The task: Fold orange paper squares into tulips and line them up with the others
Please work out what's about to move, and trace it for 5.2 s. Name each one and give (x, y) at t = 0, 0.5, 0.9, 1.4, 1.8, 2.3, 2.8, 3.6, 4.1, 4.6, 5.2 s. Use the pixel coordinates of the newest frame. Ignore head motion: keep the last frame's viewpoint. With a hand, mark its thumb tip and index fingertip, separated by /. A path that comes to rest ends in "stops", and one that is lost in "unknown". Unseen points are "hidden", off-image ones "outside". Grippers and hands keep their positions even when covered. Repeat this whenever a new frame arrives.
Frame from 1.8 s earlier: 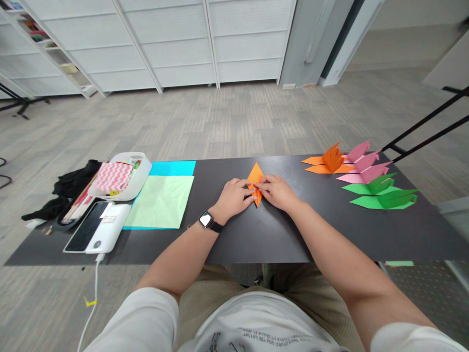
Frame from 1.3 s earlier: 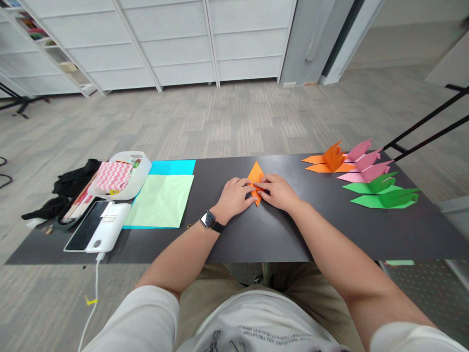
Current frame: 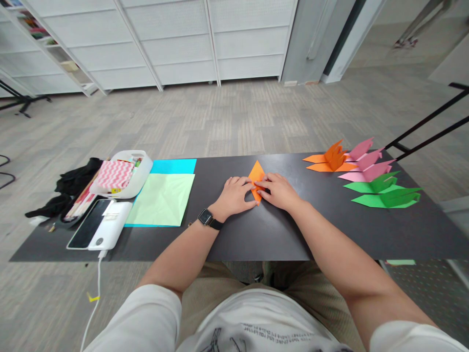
left hand: (257, 202)/(256, 191) (250, 189)/(247, 178) (247, 185)/(248, 184) (253, 195)/(250, 192) (256, 202)/(251, 193) (258, 207)/(253, 192) (255, 207)/(254, 192) (251, 188)/(251, 188) (249, 185)/(250, 182) (249, 187)/(251, 188) (253, 191)/(253, 190)

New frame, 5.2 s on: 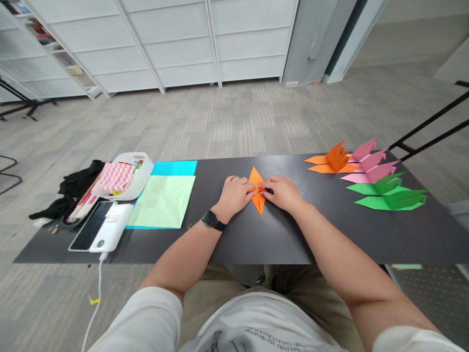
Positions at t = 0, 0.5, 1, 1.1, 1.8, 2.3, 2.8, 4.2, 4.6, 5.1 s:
left hand: (254, 192)/(254, 192) (253, 193)/(254, 193) (251, 193)/(249, 193) (251, 194)/(249, 193) (250, 189)/(248, 191) (252, 189)/(255, 191) (258, 194)/(258, 190) (252, 200)/(254, 201) (250, 193)/(252, 195) (252, 192)/(250, 196)
right hand: (263, 192)/(260, 190) (264, 191)/(258, 191) (268, 189)/(265, 190) (268, 190)/(265, 190) (266, 187)/(265, 189) (264, 188)/(259, 189) (266, 194)/(265, 191) (272, 189)/(263, 189) (276, 195)/(264, 192) (268, 193)/(261, 189)

